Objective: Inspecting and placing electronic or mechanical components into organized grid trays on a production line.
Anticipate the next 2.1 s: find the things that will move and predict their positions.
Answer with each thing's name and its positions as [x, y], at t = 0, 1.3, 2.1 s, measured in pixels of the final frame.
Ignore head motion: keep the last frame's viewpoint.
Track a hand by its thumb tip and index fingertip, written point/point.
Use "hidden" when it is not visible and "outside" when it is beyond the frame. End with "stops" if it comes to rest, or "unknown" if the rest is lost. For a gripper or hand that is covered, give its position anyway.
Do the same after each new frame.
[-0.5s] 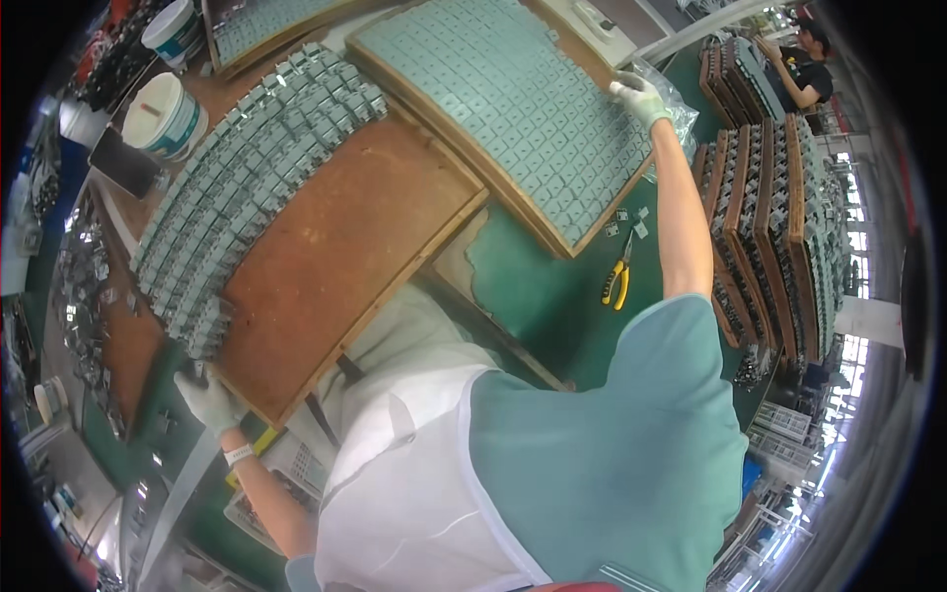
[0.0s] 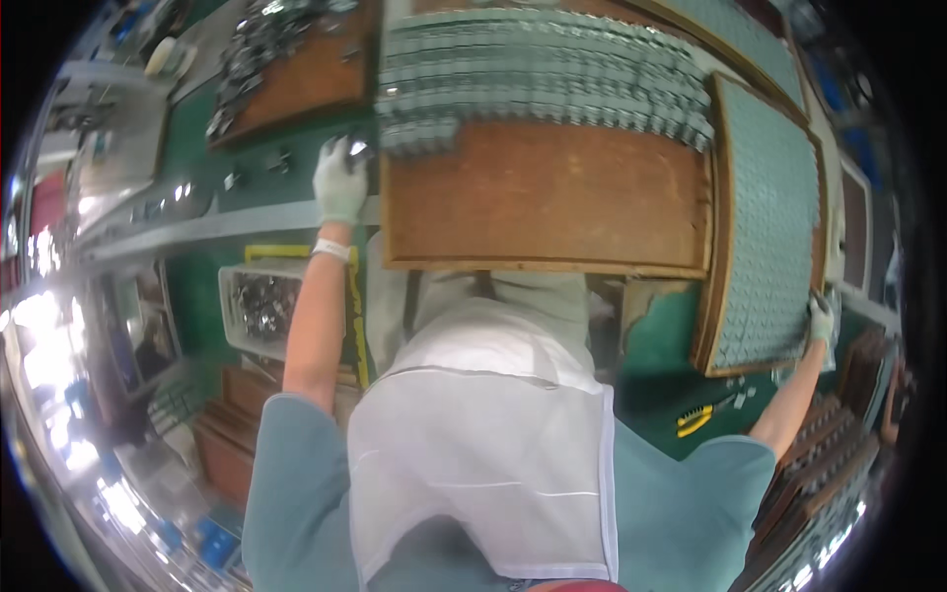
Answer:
shiny metal component: [357, 152] [444, 195] [475, 217]
small gray square piece: hidden [595, 167] [494, 205]
left hand: [360, 152]/[352, 136] [421, 183]/[452, 177] [466, 193]/[479, 223]
right hand: [812, 294]/[813, 285] [596, 180]/[594, 153] [495, 228]/[498, 208]

